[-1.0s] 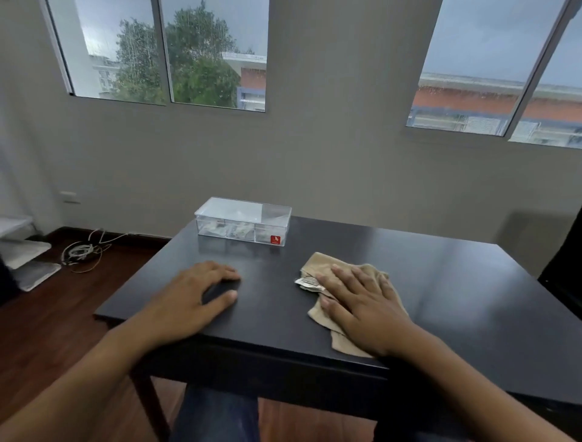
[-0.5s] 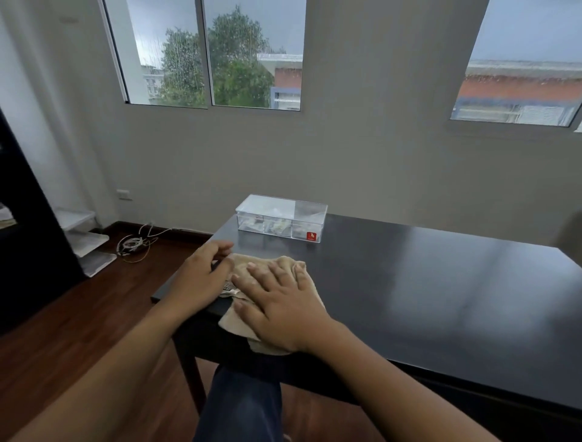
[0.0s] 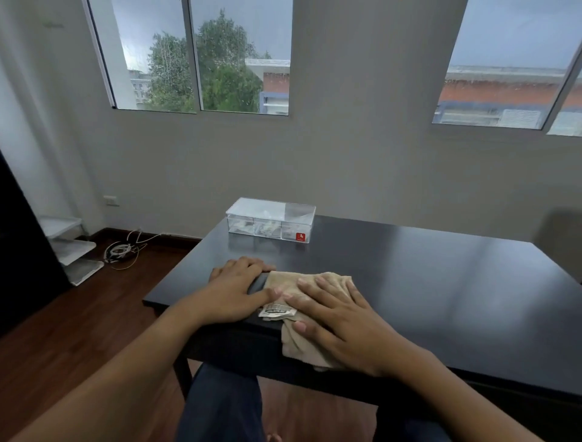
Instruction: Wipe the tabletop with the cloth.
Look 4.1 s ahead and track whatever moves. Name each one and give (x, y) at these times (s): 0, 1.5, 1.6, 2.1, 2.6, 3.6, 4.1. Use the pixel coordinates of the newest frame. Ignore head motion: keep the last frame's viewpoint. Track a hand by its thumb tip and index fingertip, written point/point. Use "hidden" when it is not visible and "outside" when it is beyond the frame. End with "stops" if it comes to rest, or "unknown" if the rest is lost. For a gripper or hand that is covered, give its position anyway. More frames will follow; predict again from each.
beige cloth: (309, 314) outside outside (450, 337) (463, 335) (570, 352) outside
left hand: (279, 290)/(275, 267) (387, 300)/(380, 282) (387, 298)/(379, 282) (415, 276)/(396, 278) (445, 291)/(428, 285) (535, 314)/(526, 294) (502, 327)/(491, 298)
right hand: (300, 320)/(287, 290) (558, 323)/(551, 302) (568, 349)/(548, 316) (464, 283)/(467, 262) (480, 298)/(492, 296) (581, 320)/(573, 305) (548, 314)/(532, 302)

